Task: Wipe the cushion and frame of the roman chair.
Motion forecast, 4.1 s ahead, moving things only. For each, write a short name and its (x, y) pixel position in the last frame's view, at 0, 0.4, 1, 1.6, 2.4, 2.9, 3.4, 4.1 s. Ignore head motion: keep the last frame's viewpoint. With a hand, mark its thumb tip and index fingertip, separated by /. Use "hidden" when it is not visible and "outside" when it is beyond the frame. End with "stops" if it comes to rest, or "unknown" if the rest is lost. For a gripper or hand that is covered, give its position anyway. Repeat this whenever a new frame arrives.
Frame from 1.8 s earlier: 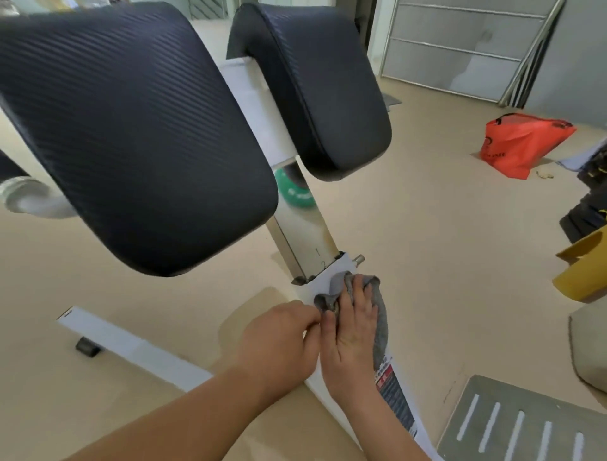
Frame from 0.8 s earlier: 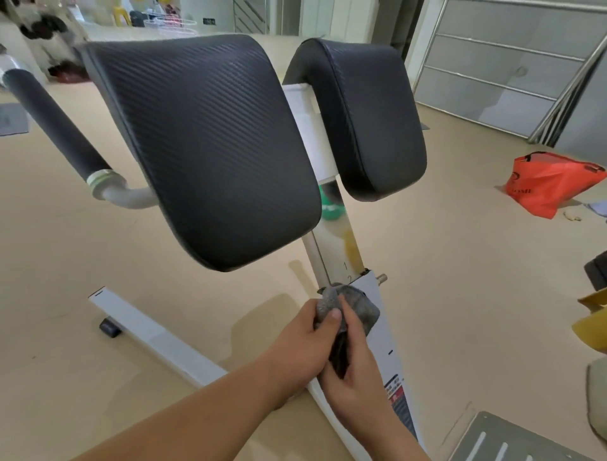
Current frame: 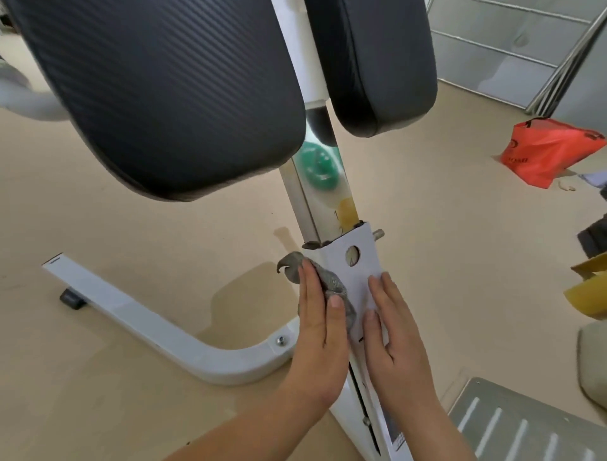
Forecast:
gray cleaning cloth: (320, 283) (327, 327) (330, 324) (336, 338) outside outside (378, 452) (484, 366)
left hand: (335, 294)/(310, 260) (358, 345)/(324, 305) (355, 334)/(316, 295) (359, 350)/(324, 320) outside/(352, 419) (400, 455)/(363, 442) (389, 452)/(374, 439) (503, 374)/(488, 382)
right hand: (368, 310)/(369, 277) (365, 335)/(367, 296) (375, 334)/(373, 300) (391, 328)/(375, 300) (417, 429)/(412, 397) (422, 426)/(412, 396) (427, 421)/(409, 397) (510, 361)/(456, 344)

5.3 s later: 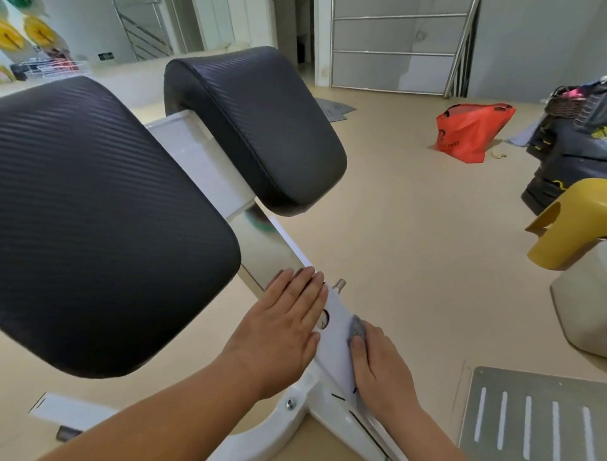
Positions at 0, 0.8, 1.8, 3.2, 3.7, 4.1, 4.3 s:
gray cleaning cloth: (358, 331) (406, 389) (413, 402) outside outside outside outside
left hand: (324, 328)/(327, 278) (355, 350)/(355, 317) (387, 386)/(382, 345) outside outside outside outside
right hand: (358, 337)/(348, 323) (405, 382)/(391, 387) (415, 407)/(401, 391) outside outside outside outside

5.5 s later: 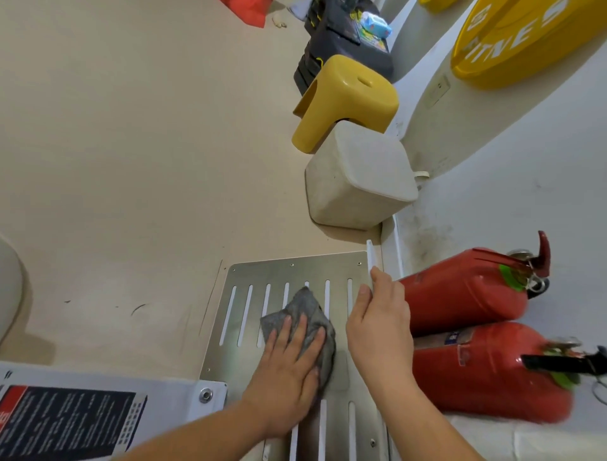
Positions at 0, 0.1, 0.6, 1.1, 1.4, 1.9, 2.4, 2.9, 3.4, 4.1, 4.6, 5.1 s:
gray cleaning cloth: (302, 330) (303, 293) (256, 313) (244, 315) (247, 296) (265, 320) (305, 363) (319, 370) (315, 428) outside outside outside
left hand: (312, 367)/(318, 327) (319, 316)/(322, 284) (273, 331)/(273, 298) (266, 326)/(261, 296) (268, 307)/(267, 284) (287, 339)/(289, 308) (324, 407)/(332, 359) (339, 418)/(347, 372) outside/(355, 445) outside outside outside
right hand: (365, 286)/(372, 268) (364, 286)/(372, 268) (367, 288)/(372, 269) (365, 288)/(371, 268) (365, 287)/(372, 267) (365, 286)/(369, 269) (376, 369)/(374, 338) (363, 416)/(385, 368) (361, 413)/(384, 367) outside outside outside

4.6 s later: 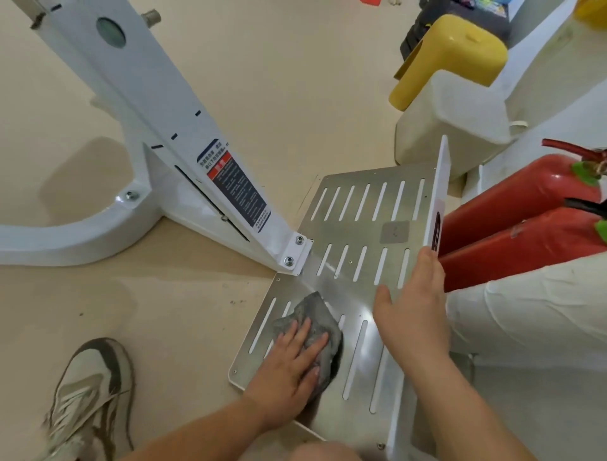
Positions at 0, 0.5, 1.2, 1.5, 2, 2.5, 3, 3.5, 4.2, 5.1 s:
gray cleaning cloth: (311, 337) (290, 337) (300, 319) (366, 308) (356, 303) (492, 245) (439, 179) (446, 168) (447, 149) (440, 226)
left hand: (313, 365)/(320, 331) (306, 372)/(308, 337) (324, 343)/(320, 311) (381, 362)/(397, 336) (356, 304)/(356, 303) (489, 230)/(510, 236) (420, 188)/(429, 176) (428, 179)/(428, 167) (434, 186)/(438, 164) (416, 237)/(405, 227)
right hand: (386, 281)/(427, 243) (383, 277)/(425, 243) (386, 277)/(425, 246) (410, 272)/(425, 246) (403, 270)/(421, 247) (527, 229)/(519, 212) (439, 181)/(444, 171) (446, 171)/(448, 158) (453, 144)/(447, 138) (434, 234)/(437, 214)

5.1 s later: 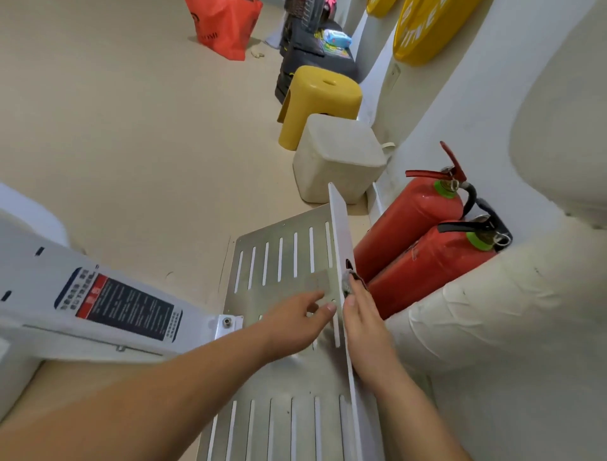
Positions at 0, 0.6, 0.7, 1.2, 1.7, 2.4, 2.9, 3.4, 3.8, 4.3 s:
gray cleaning cloth: (352, 282) (375, 457) outside outside (124, 454) (67, 359) (79, 345) (142, 360) (165, 365) (138, 355)
left hand: (335, 302)/(324, 287) (341, 428)/(327, 394) (341, 429)/(327, 397) (322, 410)/(314, 400) (125, 363)/(186, 372) (50, 354)/(36, 354) (73, 342)/(37, 365) (146, 349)/(145, 345) (154, 353)/(183, 334) (125, 349)/(129, 326)
right hand: (349, 294)/(347, 270) outside/(366, 431) outside outside/(358, 444) (111, 435)/(80, 416) (85, 351)/(96, 303) (92, 348)/(90, 306) (116, 341)/(103, 309) (120, 337)/(105, 308) (106, 326)/(96, 311)

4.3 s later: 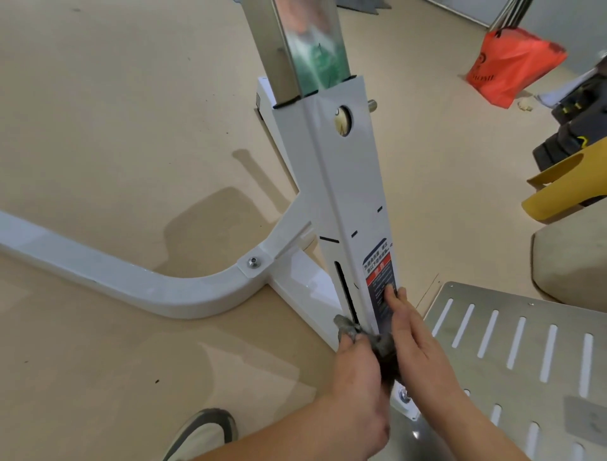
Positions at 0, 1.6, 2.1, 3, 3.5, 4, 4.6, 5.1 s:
gray cleaning cloth: (370, 342) (332, 218) (196, 257) (166, 286) (169, 281) (147, 276) (231, 307) (267, 286)
left hand: (364, 329)/(373, 309) (349, 246)/(335, 185) (206, 264)/(210, 236) (187, 301)/(179, 267) (196, 288)/(172, 260) (179, 283)/(159, 256) (230, 293)/(247, 292) (177, 300)/(163, 266)
right hand: (396, 306)/(381, 283) (367, 220)/(356, 190) (316, 273)/(373, 244) (324, 284)/(371, 244) (329, 280)/(368, 243) (307, 259)/(347, 202) (219, 302)/(235, 266) (254, 289)/(271, 279)

